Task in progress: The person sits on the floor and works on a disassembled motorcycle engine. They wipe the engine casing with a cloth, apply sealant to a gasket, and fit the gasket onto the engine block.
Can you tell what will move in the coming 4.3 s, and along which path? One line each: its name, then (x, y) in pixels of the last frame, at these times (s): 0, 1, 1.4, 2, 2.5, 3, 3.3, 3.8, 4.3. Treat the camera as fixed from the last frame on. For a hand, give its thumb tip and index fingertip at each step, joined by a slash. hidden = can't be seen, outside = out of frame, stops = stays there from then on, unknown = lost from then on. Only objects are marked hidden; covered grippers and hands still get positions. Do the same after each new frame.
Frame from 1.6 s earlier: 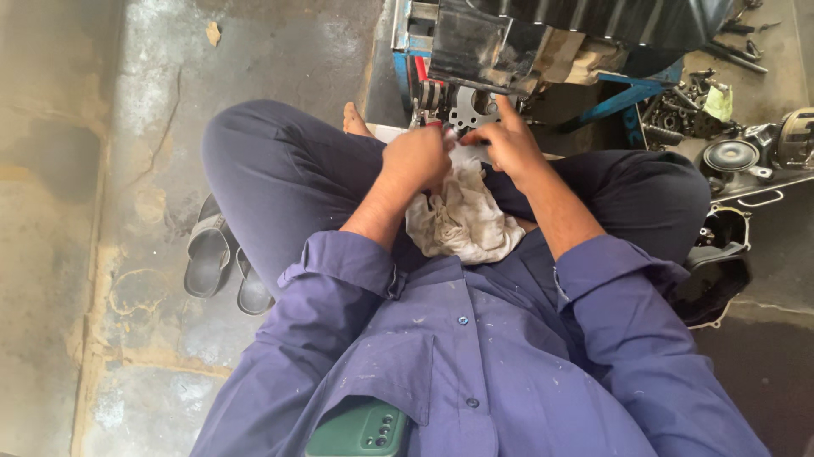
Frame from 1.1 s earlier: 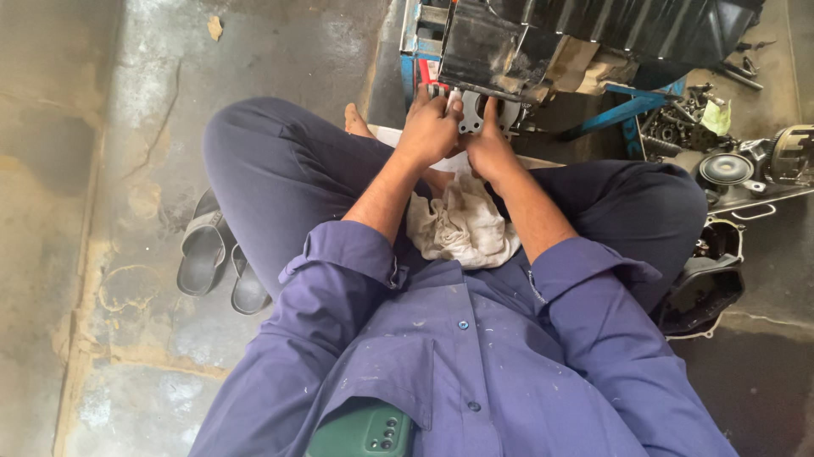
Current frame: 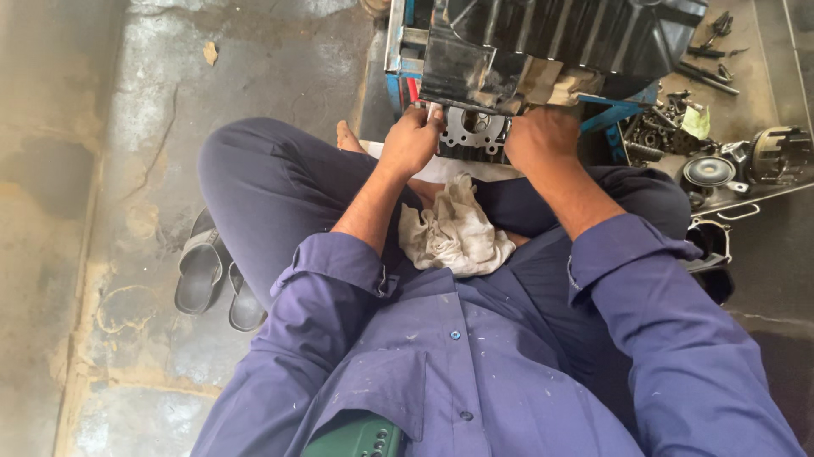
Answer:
small red and white sealant tube: (434, 113) (472, 153) (472, 152) (478, 179) (481, 182) (458, 143) (455, 141) (446, 139) (444, 141)
left hand: (439, 108)/(437, 126) (473, 161)/(475, 157) (473, 161)/(473, 161) (480, 185)/(463, 171) (480, 190)/(464, 181) (459, 154)/(446, 150) (457, 149)/(444, 146) (452, 142)/(441, 145) (450, 144)/(438, 153)
right hand: (519, 135)/(521, 136) (482, 162)/(488, 134) (482, 161)/(483, 140) (483, 99)/(483, 92) (495, 106)/(497, 92) (489, 115)/(485, 102) (478, 107)/(470, 93) (499, 117)/(498, 113) (481, 116)/(480, 114)

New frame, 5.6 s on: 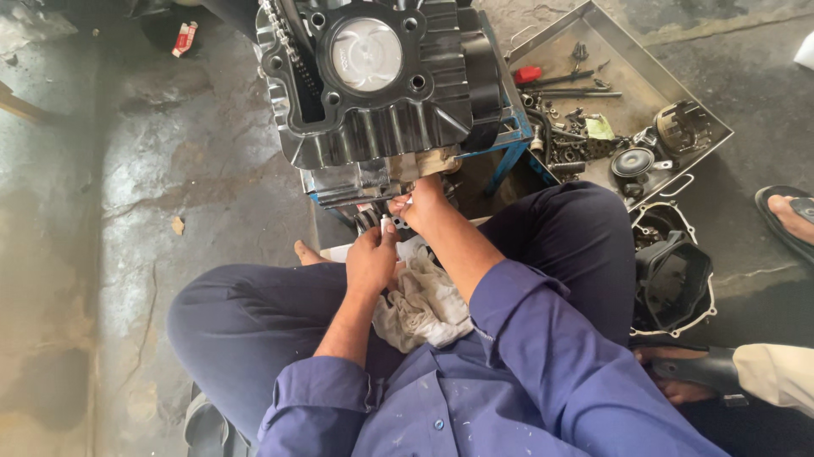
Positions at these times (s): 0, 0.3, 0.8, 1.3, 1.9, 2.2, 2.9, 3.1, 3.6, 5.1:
small red and white sealant tube: (385, 225) (382, 227) (385, 228) (405, 233) (419, 236) (423, 239) (426, 239) (428, 240) (430, 246) (359, 203)
black cylinder head with silver face: (382, 213) (382, 213) (382, 213) (382, 213) (382, 213) (382, 213) (382, 213) (382, 213) (382, 213) (407, 209)
left hand: (390, 224)/(394, 241) (388, 224)/(394, 241) (391, 228)/(396, 240) (409, 236)/(409, 250) (421, 237)/(420, 239) (427, 245)/(419, 247) (430, 246)/(418, 246) (431, 245)/(419, 243) (433, 258)/(422, 252) (363, 194)/(378, 198)
right hand: (408, 153)/(405, 173) (400, 166)/(398, 178) (393, 157)/(384, 174) (395, 183)/(392, 201) (392, 196)/(396, 203) (397, 198)/(400, 207) (387, 163)/(383, 153) (394, 162)/(383, 147) (401, 200)/(383, 179) (436, 186)/(438, 185)

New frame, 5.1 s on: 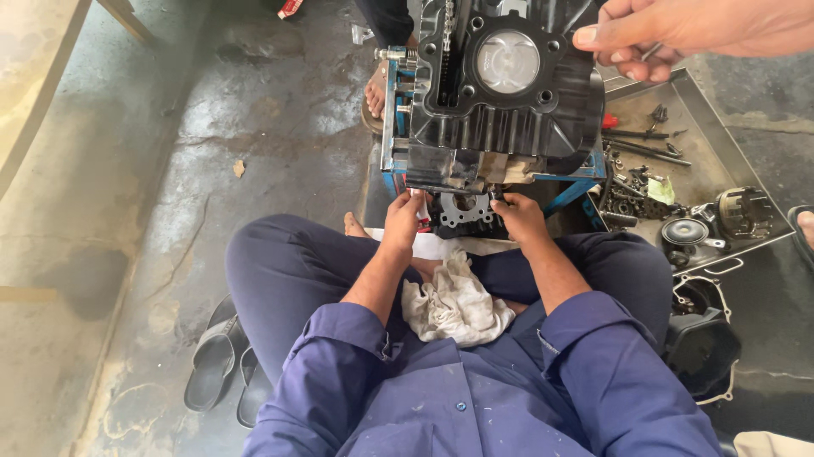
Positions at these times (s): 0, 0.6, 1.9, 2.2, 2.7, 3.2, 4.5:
small red and white sealant tube: (415, 194) (400, 225) (641, 241) (617, 244) (606, 258) (599, 236) (597, 241)
black cylinder head with silver face: (464, 211) (469, 224) (700, 131) (692, 133) (703, 130) (698, 141) (679, 121)
left hand: (421, 187)/(432, 195) (400, 220)/(416, 226) (649, 246)/(642, 273) (629, 253)/(623, 271) (620, 265)/(615, 278) (615, 246)/(602, 257) (614, 249)/(598, 244)
right hand: (489, 199)/(491, 199) (502, 242)/(515, 227) (750, 163)/(765, 160) (724, 159)/(738, 153) (699, 158)/(710, 148) (705, 167)/(723, 148) (662, 146)/(633, 119)

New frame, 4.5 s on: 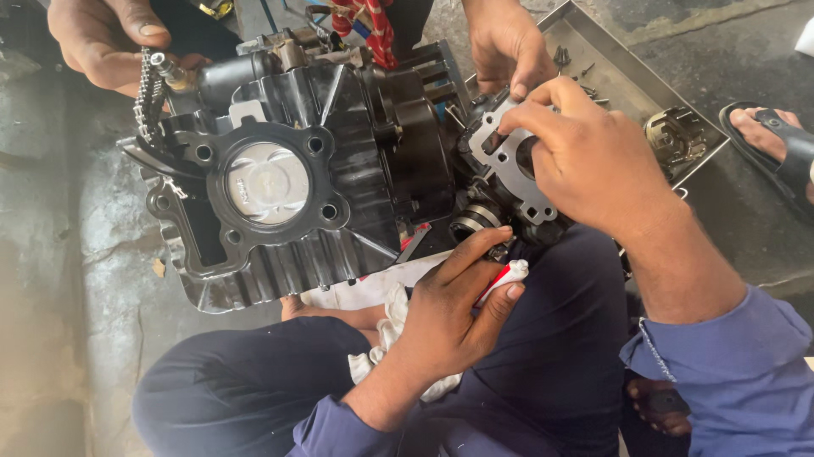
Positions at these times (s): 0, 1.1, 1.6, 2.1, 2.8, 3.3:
black cylinder head with silver face: (515, 163) (532, 161) (524, 159) (522, 160) (534, 160) (534, 161)
right hand: (541, 143)/(500, 124) (565, 209)/(514, 179) (557, 182)/(508, 162) (563, 151)/(514, 127) (611, 213)/(582, 203) (523, 308)/(528, 267)

